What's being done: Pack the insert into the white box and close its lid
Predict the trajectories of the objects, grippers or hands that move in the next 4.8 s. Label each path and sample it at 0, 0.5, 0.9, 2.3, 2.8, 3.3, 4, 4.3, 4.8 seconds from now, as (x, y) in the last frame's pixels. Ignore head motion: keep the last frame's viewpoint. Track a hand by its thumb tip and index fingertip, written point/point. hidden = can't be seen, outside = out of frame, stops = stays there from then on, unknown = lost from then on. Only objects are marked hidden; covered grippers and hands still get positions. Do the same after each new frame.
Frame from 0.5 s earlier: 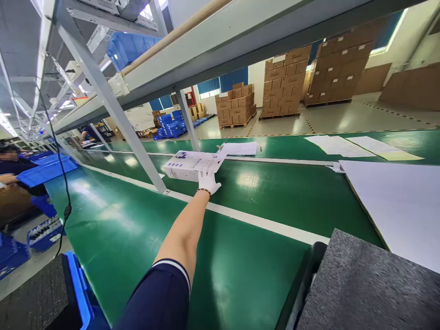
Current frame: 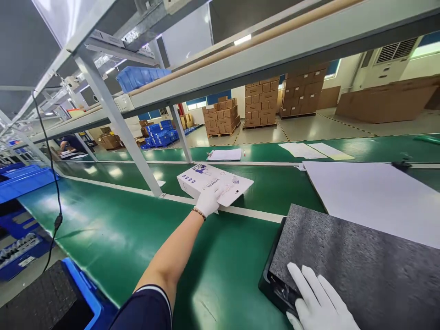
black plastic insert tray with parts: (278, 286) (288, 317) outside hidden (243, 230) (243, 221) hidden hidden hidden
black foam sheet: (364, 270) outside outside hidden hidden hidden hidden hidden hidden
white printed product box: (212, 184) (204, 288) outside (316, 302) (247, 244) (257, 249) (260, 256) (260, 257) (259, 252)
left hand: (221, 198)/(225, 186) (222, 252)/(229, 230) (263, 299)/(264, 275) (213, 236)/(225, 236) (190, 233)/(191, 215) (212, 206)/(221, 201) (211, 214)/(202, 195) (203, 223)/(216, 205) (197, 214)/(195, 185)
right hand: (297, 300)/(289, 305) outside outside/(321, 327) unknown

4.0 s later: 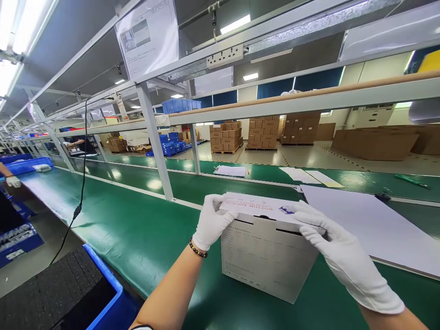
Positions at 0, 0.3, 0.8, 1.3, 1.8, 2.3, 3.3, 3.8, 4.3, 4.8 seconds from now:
left hand: (236, 207)/(227, 195) (232, 212)/(240, 201) (226, 207)/(222, 187) (229, 213)/(236, 211) (226, 232)/(234, 216) (212, 213)/(225, 206) (233, 210)/(234, 205) (229, 213)/(235, 213) (232, 217)/(232, 222) (238, 209)/(237, 193)
right hand: (298, 221)/(288, 213) (299, 236)/(290, 222) (297, 239)/(288, 222) (297, 238)/(288, 221) (275, 238)/(264, 219) (324, 222)/(313, 206) unknown

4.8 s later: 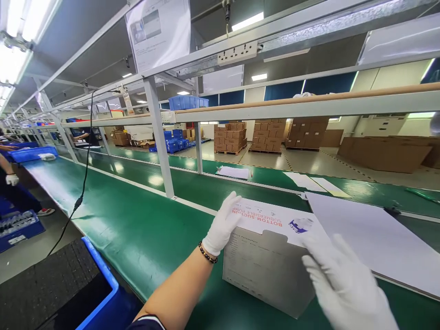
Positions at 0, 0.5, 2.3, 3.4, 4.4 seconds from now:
white printed product box: (269, 257) (274, 254) (399, 316) outside hidden
large white board: (375, 237) (375, 237) (375, 237) (388, 236) (387, 235)
left hand: (241, 214)/(242, 198) (260, 200)/(257, 209) (318, 262)/(324, 275) (310, 225)/(328, 233) (313, 227)/(330, 232)
right hand: (303, 257)/(294, 236) (284, 248)/(268, 233) (240, 322)/(239, 327) (319, 289)/(305, 285) (401, 270)/(397, 269)

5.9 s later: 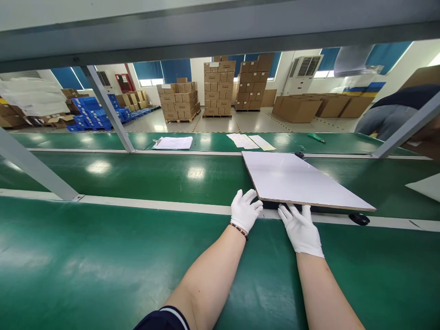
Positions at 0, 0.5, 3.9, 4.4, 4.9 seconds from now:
large white board: (297, 180) (297, 180) hidden (24, 189) (24, 189)

